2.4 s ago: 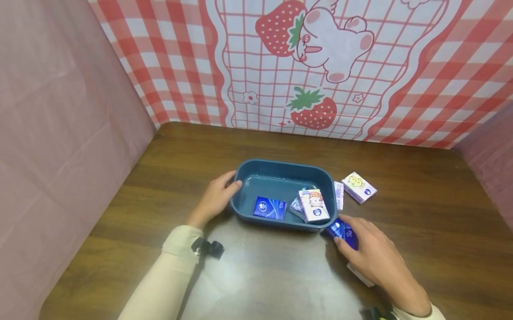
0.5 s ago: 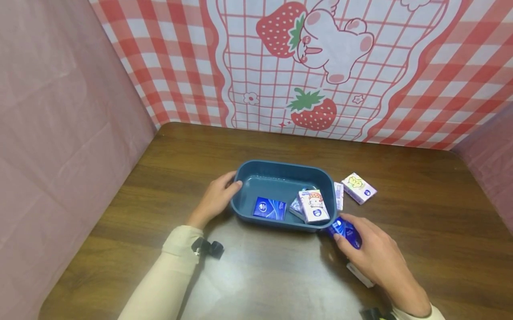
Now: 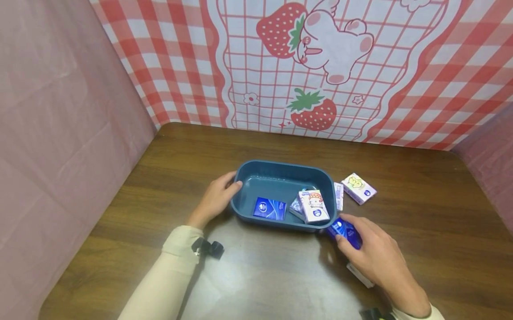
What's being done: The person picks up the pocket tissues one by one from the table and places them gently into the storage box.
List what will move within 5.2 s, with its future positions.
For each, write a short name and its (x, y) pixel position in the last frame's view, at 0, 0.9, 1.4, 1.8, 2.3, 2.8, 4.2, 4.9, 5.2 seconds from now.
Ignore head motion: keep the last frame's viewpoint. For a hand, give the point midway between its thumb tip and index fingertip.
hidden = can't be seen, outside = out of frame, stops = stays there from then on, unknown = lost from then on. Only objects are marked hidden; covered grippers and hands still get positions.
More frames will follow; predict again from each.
dark blue pocket tissue pack: (345, 232) (348, 232) (348, 232) (349, 232) (345, 231) (340, 228) (326, 221) (317, 215) (313, 210)
right hand: (341, 224) (343, 224) (343, 224) (344, 224) (341, 224) (336, 223) (322, 216) (313, 211) (309, 205)

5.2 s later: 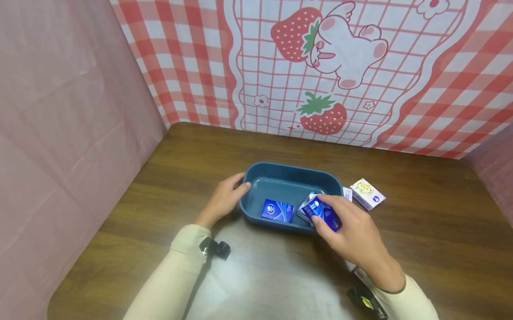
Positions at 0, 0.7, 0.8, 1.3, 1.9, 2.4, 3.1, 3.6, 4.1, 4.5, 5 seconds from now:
dark blue pocket tissue pack: (322, 213) (309, 212) (307, 211) (304, 208) (300, 205) (293, 199) (288, 196) (288, 196) (287, 197) (288, 195) (286, 193)
right hand: (319, 208) (305, 208) (304, 207) (301, 203) (297, 201) (291, 195) (286, 193) (286, 194) (286, 194) (287, 193) (290, 193)

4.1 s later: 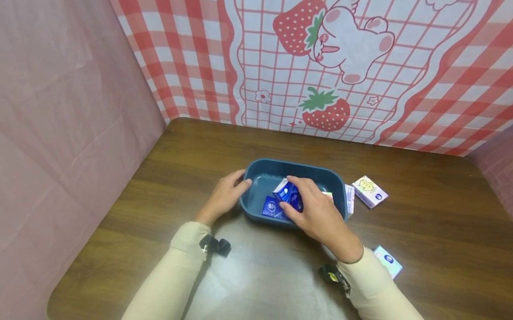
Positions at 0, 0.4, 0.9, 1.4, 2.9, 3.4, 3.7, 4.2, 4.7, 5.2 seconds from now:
right hand: (287, 192) (289, 191) (292, 191) (293, 193) (334, 192) (348, 193) (347, 196) (351, 195) (353, 194) (355, 194)

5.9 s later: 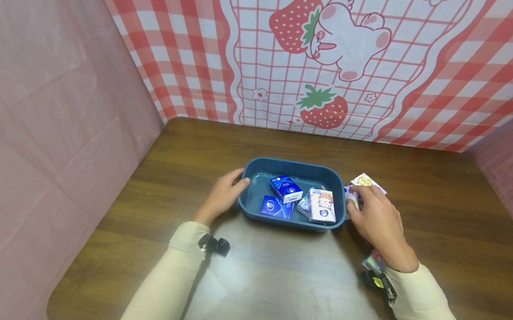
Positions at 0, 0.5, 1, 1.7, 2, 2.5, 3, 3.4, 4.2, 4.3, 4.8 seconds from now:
right hand: (353, 196) (352, 196) (354, 195) (356, 193) (357, 191) (362, 189) (364, 188) (368, 187) (366, 185) (366, 186) (362, 186)

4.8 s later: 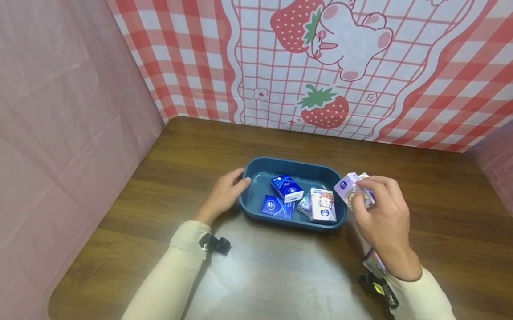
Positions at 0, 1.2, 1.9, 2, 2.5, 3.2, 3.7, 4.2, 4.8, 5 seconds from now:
lavender cartoon pocket tissue pack: (354, 192) (339, 201) (328, 205) (327, 205) (316, 205) (310, 205) (305, 202) (301, 199) (295, 199) (291, 199)
right hand: (363, 186) (349, 191) (336, 197) (334, 198) (326, 198) (319, 197) (313, 196) (309, 194) (303, 194) (300, 194)

